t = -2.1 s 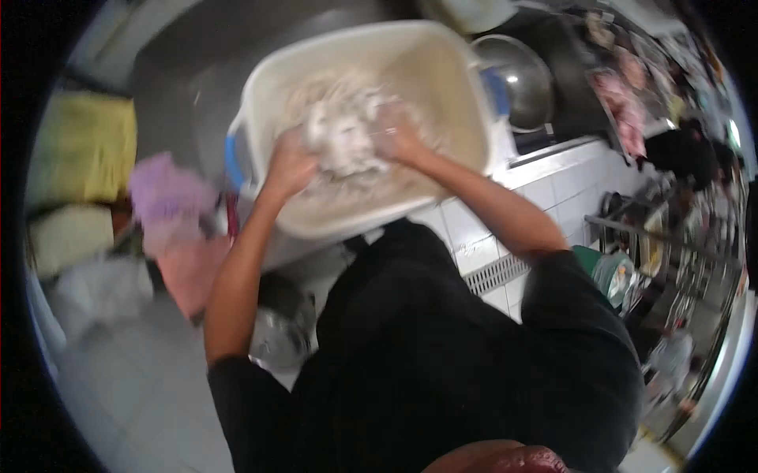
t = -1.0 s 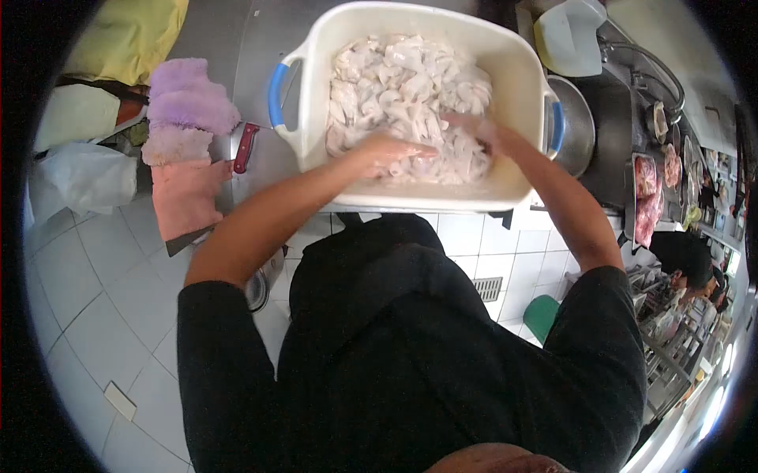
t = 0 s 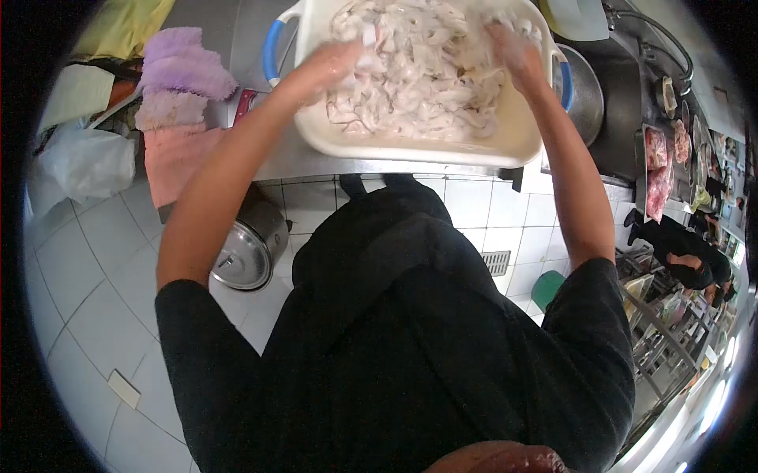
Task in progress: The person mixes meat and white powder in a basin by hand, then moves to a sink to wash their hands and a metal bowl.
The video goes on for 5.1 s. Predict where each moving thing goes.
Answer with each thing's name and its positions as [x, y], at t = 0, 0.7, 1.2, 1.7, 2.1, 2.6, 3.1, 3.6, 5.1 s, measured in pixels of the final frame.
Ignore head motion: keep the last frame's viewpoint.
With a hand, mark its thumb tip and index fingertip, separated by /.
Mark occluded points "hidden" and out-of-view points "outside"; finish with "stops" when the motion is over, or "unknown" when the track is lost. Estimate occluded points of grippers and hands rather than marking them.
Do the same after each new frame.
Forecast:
pale raw meat strips: [415, 71] [414, 50] [412, 73] [412, 69] [419, 84] [413, 77] [413, 58] [418, 72] [408, 69]
left hand: [372, 51]/[365, 64] [424, 63]/[422, 66] [392, 81]/[363, 83] [435, 103]/[430, 107] [410, 44]/[411, 52] [385, 96]/[373, 90] [431, 98]/[422, 79] [369, 34]/[369, 51] [428, 105]/[422, 108]
right hand: [488, 38]/[486, 34] [422, 55]/[417, 62] [478, 44]/[474, 46] [428, 90]/[416, 91] [445, 32]/[446, 34] [498, 47]/[485, 48] [421, 86]/[413, 96] [486, 23]/[494, 30] [438, 76]/[430, 67]

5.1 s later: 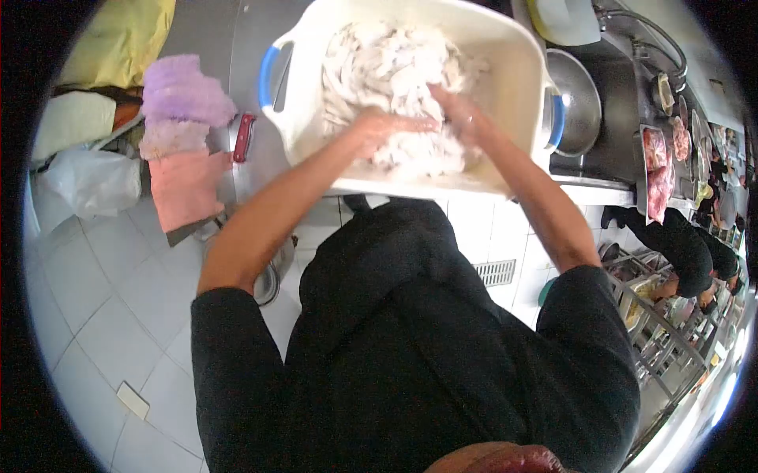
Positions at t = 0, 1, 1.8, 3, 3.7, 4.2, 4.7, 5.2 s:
pale raw meat strips: [400, 90] [406, 88] [412, 100] [405, 95] [405, 99] [401, 95] [404, 104] [408, 102]
left hand: [421, 126]/[416, 128] [430, 154]/[409, 138] [377, 76]/[363, 95] [416, 112]/[392, 118] [398, 53]/[389, 54] [428, 126]/[406, 127] [385, 53]/[363, 63] [411, 30]/[409, 46]
right hand: [430, 96]/[423, 85] [415, 126]/[416, 131] [472, 57]/[470, 50] [443, 70]/[449, 73] [443, 50]/[448, 48] [424, 90]/[421, 105] [466, 72]/[467, 71] [450, 30]/[430, 36]

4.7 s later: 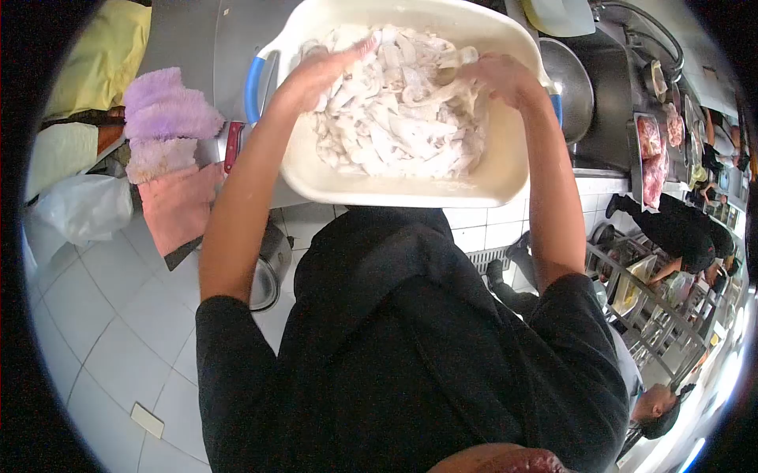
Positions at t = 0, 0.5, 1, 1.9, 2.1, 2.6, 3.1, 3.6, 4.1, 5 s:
pale raw meat strips: [399, 106] [403, 103] [394, 107] [399, 104] [395, 107] [395, 107] [415, 107] [408, 100] [407, 97] [403, 94]
left hand: [378, 55]/[354, 64] [405, 29]/[401, 44] [370, 167]/[365, 146] [385, 68]/[369, 31] [379, 72]/[364, 37] [369, 90]/[354, 60] [404, 106]/[376, 78] [369, 30]/[354, 38] [395, 27]/[397, 34] [391, 104]/[383, 104]
right hand: [463, 71]/[463, 68] [443, 26]/[422, 32] [412, 163]/[418, 141] [445, 52]/[455, 41] [404, 42]/[407, 34] [419, 36]/[419, 34] [526, 261]/[526, 260] [533, 109]/[533, 98] [441, 39]/[426, 41] [413, 107]/[400, 78]

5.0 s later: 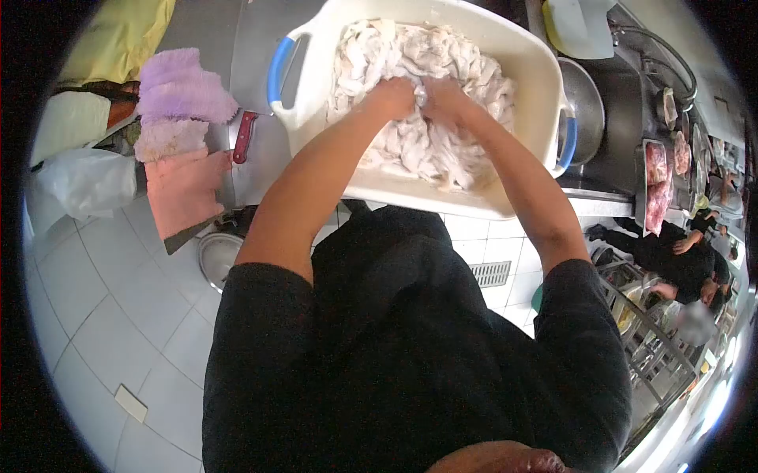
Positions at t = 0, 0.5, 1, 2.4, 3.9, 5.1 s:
pale raw meat strips: [420, 101] [423, 100] [430, 95] [409, 110] [418, 89] [416, 97]
left hand: [407, 110]/[399, 108] [407, 138]/[376, 133] [418, 91]/[424, 90] [378, 56]/[391, 67] [434, 117]/[435, 108] [441, 130]/[435, 131]
right hand: [429, 114]/[419, 85] [480, 50]/[470, 55] [440, 51]/[428, 56] [372, 70]/[381, 54] [440, 93]/[431, 95] [439, 91]/[421, 96]

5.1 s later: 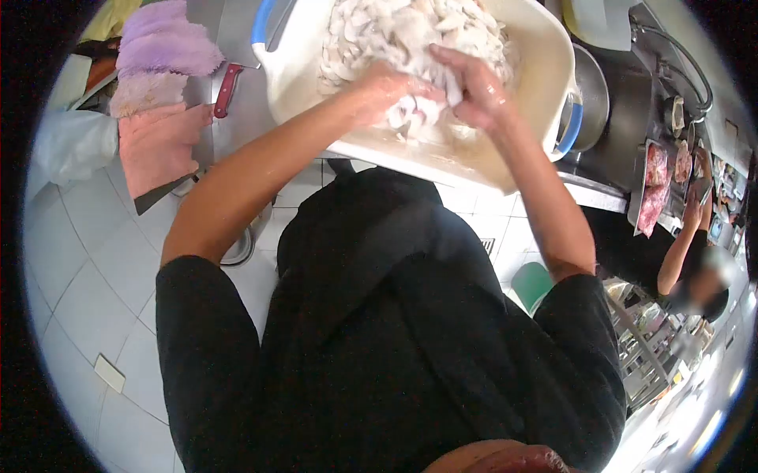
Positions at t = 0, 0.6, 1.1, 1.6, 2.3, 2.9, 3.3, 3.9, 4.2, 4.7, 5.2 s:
pale raw meat strips: [415, 53] [417, 70] [418, 66] [414, 79] [417, 63] [401, 76] [417, 61] [422, 63] [414, 80] [425, 72] [415, 65]
left hand: [438, 91]/[432, 92] [395, 128]/[384, 113] [429, 100]/[429, 90] [408, 29]/[387, 10] [432, 86]/[433, 87] [386, 50]/[381, 38] outside [424, 28]/[423, 22] [373, 134]/[370, 111] [402, 81]/[398, 60] outside
right hand: [441, 49]/[420, 54] [450, 90]/[422, 102] [439, 73]/[418, 73] [489, 13]/[496, 20] [443, 65]/[410, 74] [458, 33]/[454, 40] [515, 30]/[499, 28] [461, 9]/[439, 13] [423, 142]/[411, 102] [463, 59]/[461, 55] [505, 24]/[482, 22]

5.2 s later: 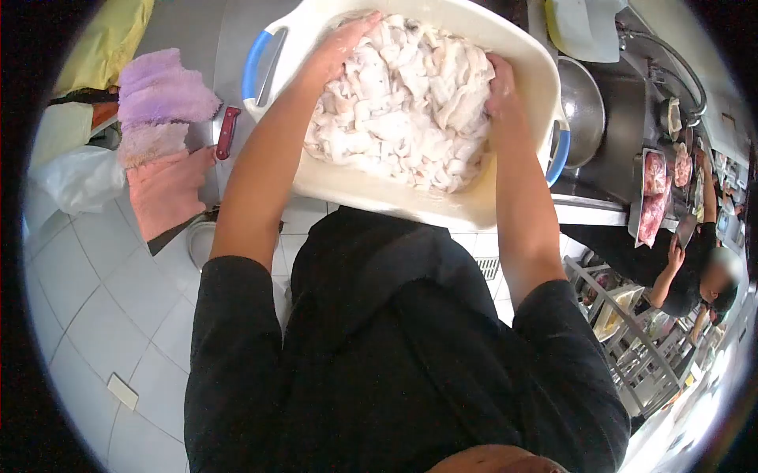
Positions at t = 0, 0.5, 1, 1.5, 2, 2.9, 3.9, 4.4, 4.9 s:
pale raw meat strips: [400, 104] [399, 106] [406, 108] [402, 98] [405, 96] [408, 93] [411, 80] [402, 101] [401, 93]
left hand: [378, 19]/[374, 27] [386, 68]/[394, 55] [375, 120]/[371, 113] [374, 26]/[355, 24] [387, 14]/[395, 17] [379, 99]/[386, 95] [417, 120]/[419, 115] [359, 100]/[340, 90] [411, 149]/[389, 143]
right hand: [486, 53]/[464, 53] [441, 57]/[421, 56] [417, 119]/[421, 112] [495, 61]/[487, 62] [470, 40]/[441, 34] [422, 101]/[433, 93] [435, 90]/[426, 91] [469, 72]/[475, 75] [419, 112]/[396, 116]

